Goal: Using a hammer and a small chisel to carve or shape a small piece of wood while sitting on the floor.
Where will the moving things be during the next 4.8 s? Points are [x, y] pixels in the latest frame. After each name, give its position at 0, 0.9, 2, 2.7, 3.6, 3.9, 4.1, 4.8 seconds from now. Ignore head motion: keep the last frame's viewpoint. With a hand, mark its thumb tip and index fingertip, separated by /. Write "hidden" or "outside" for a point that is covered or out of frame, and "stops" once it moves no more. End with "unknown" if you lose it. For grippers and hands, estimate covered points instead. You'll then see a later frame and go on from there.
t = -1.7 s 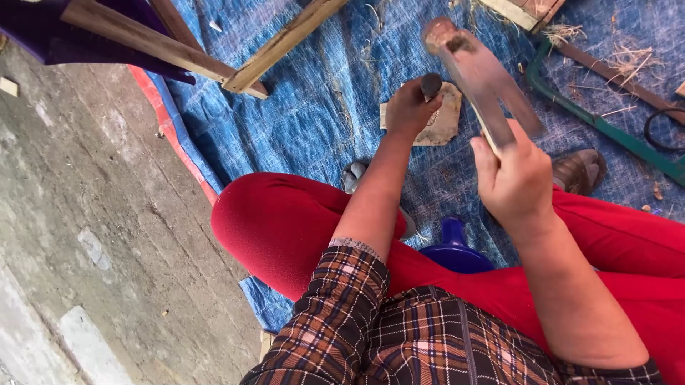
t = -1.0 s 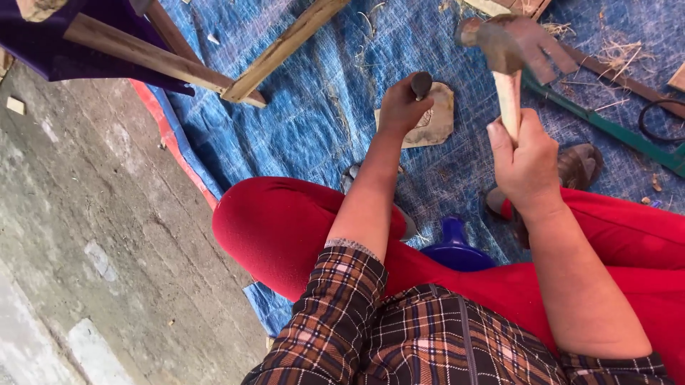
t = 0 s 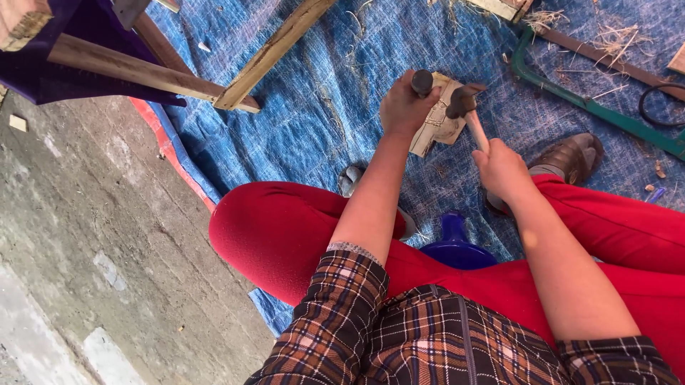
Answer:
claw hammer: [478, 134] [482, 139] [483, 139] [512, 133] [508, 134] [483, 116] [493, 137] [504, 113]
left hand: [438, 91]/[422, 86] [440, 99]/[433, 75] [436, 89]/[429, 90] [441, 94]/[435, 73] [442, 95]/[429, 93] [438, 97]/[428, 99] [439, 97]/[426, 97] [431, 89]/[422, 89]
right hand: [478, 154]/[489, 157] [484, 157]/[495, 159] [484, 159]/[495, 160] [499, 140]/[504, 119] [486, 141]/[492, 125] [469, 131]/[485, 123] [463, 142]/[485, 128] [489, 128]/[499, 127]

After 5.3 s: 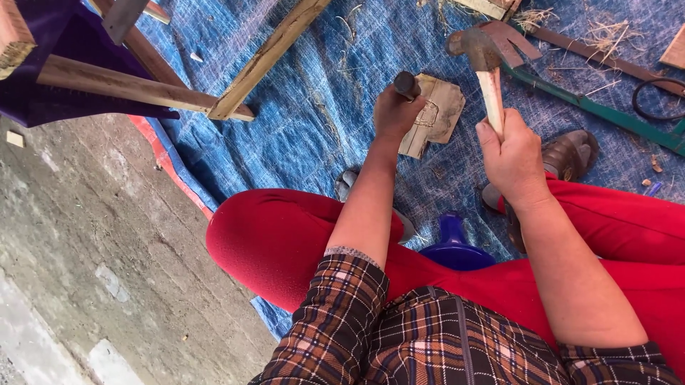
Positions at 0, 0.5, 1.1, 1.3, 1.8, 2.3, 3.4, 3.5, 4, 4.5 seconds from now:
claw hammer: [493, 109] [491, 110] [491, 117] [465, 137] [476, 140] [477, 133] [466, 140] [449, 127] [450, 127] [488, 117]
left hand: [422, 98]/[416, 94] [423, 100]/[419, 85] [425, 93]/[420, 73] [428, 90]/[421, 85] [431, 97]/[420, 95] [427, 97]/[420, 71] [432, 98]/[422, 96] stops
right hand: [479, 123]/[486, 124] [476, 124]/[482, 124] [480, 139]/[483, 124] [459, 146]/[457, 119] [453, 152]/[459, 149] [468, 147]/[470, 125] [450, 144]/[456, 145] [445, 143]/[460, 135] [445, 141]/[460, 134] [470, 130]/[477, 132]

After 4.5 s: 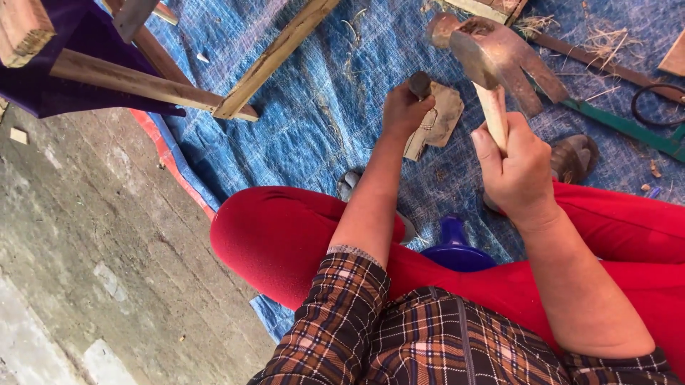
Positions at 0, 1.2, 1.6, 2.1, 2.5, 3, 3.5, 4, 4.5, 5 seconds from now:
claw hammer: [495, 118] [493, 119] [473, 126] [469, 125] [476, 121] [501, 109] [501, 110] [507, 107] [505, 108] [480, 125]
small dark-handled chisel: [418, 90] [420, 86] [422, 87] [425, 90] [427, 89] [425, 87] [432, 87] [429, 90] stops
left hand: [434, 100]/[425, 96] [435, 94]/[430, 76] [439, 95]/[432, 78] [443, 97]/[436, 86] [438, 101]/[436, 79] [436, 98]/[433, 77] [441, 101]/[441, 75] [438, 102]/[441, 78] [439, 105]/[442, 83] [446, 106]/[441, 94]
right hand: [476, 130]/[484, 133] [479, 136]/[487, 129] [463, 138]/[480, 127] [463, 141]/[477, 131] [465, 138]/[486, 125] [487, 129]/[492, 127] [486, 131]/[490, 126] [492, 126]/[496, 125] [491, 128]/[495, 125] [467, 142]/[490, 136]

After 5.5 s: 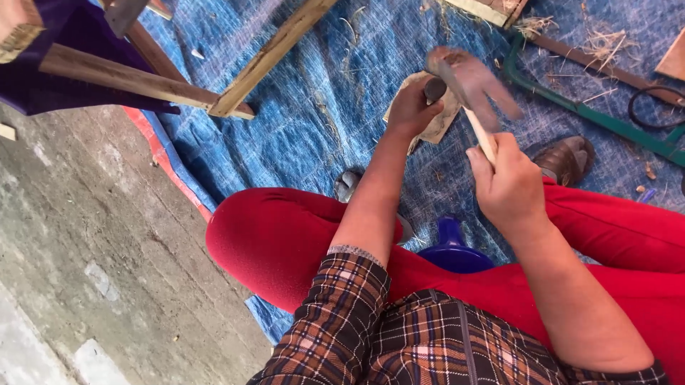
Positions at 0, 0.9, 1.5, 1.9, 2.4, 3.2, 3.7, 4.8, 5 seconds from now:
claw hammer: [483, 135] [473, 137] [470, 191] [471, 190] [472, 190] [468, 184] [491, 156] [513, 116] [521, 127]
small dark-handled chisel: [432, 94] [428, 93] [422, 94] [414, 119] [411, 122] [408, 89] [405, 82] [430, 77] [434, 76]
small carved wood piece: [427, 111] [427, 111] [436, 105] [430, 105] [436, 103] [436, 105] [441, 100] stops
left hand: [446, 105]/[439, 94] [442, 101]/[433, 94] [438, 103]/[430, 81] [434, 114]/[408, 93] [451, 105]/[424, 108] [432, 86]/[425, 79] [424, 79]/[417, 74] [449, 80]/[440, 68] [451, 80]/[443, 67]
right hand: [468, 152]/[486, 143] [459, 149]/[479, 146] [454, 173]/[456, 181] [455, 172]/[457, 179] [453, 172]/[458, 179] [457, 168]/[456, 173] [482, 146]/[481, 147] [496, 127]/[496, 120] [501, 140]/[512, 121]

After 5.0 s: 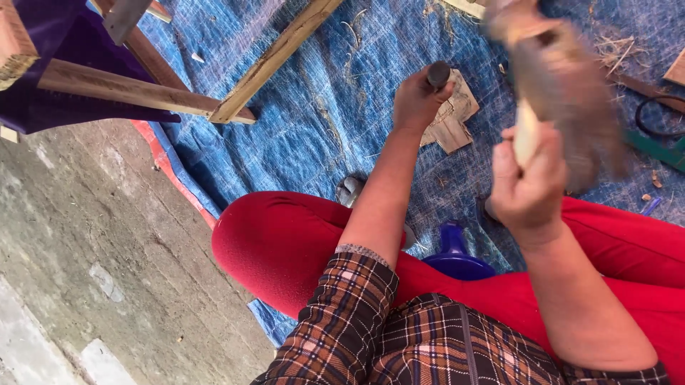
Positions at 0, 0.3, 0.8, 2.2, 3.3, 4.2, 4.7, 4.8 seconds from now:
claw hammer: [526, 134] [497, 124] [491, 121] [505, 127] [490, 174] [499, 123] [486, 129] [497, 124]
small dark-handled chisel: [437, 80] [436, 80] [436, 82] [424, 81] [431, 87] [438, 91] [445, 92] [444, 95]
small carved wood piece: [445, 110] [445, 110] [445, 110] [447, 122] stops
left hand: [454, 84]/[445, 70] [453, 83]/[443, 76] [455, 82]/[444, 82] [444, 81]/[430, 93] [453, 95]/[437, 97] [455, 101]/[442, 93] [464, 101]/[445, 105] [461, 101]/[443, 105]
right hand: [504, 147]/[517, 128] [478, 143]/[491, 132] [474, 140]/[493, 130] [492, 140]/[498, 141] [476, 165]/[480, 175] [489, 145]/[505, 132] [480, 143]/[492, 139] [484, 139]/[499, 134]

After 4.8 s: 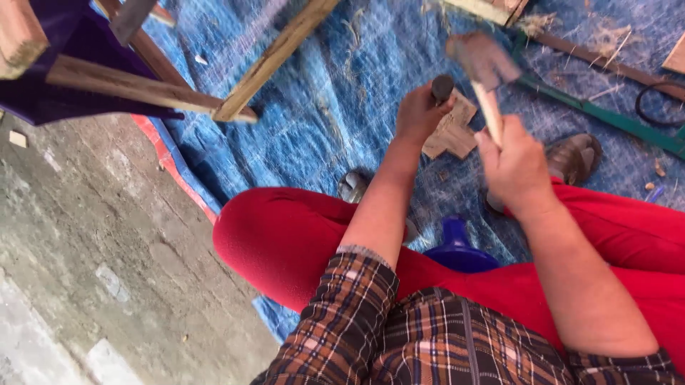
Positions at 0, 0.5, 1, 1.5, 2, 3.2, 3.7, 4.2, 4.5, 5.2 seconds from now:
claw hammer: [492, 120] [545, 132] [530, 112] [525, 130] [497, 125] [512, 150] [506, 151] [508, 146] [486, 161] [481, 156]
small dark-handled chisel: [440, 93] [440, 90] [442, 92] [441, 101] [437, 88] [439, 88] [439, 88] [439, 91] [448, 82] [451, 76]
left hand: [457, 99]/[440, 103] [456, 96]/[446, 96] [455, 102]/[448, 90] [453, 101]/[442, 99] [453, 101]/[435, 103] [448, 103]/[443, 90] [454, 98]/[440, 92] [453, 101]/[440, 91] [463, 85]/[454, 73] [458, 89]/[453, 65]
right hand: [479, 135]/[495, 130] [523, 150]/[522, 141] [517, 142]/[515, 129] [497, 139]/[508, 135] [477, 141]/[494, 135] [491, 153]/[494, 145] [480, 153]/[485, 152] [490, 152]/[505, 156] [479, 165]/[483, 179] [477, 167]/[484, 177]

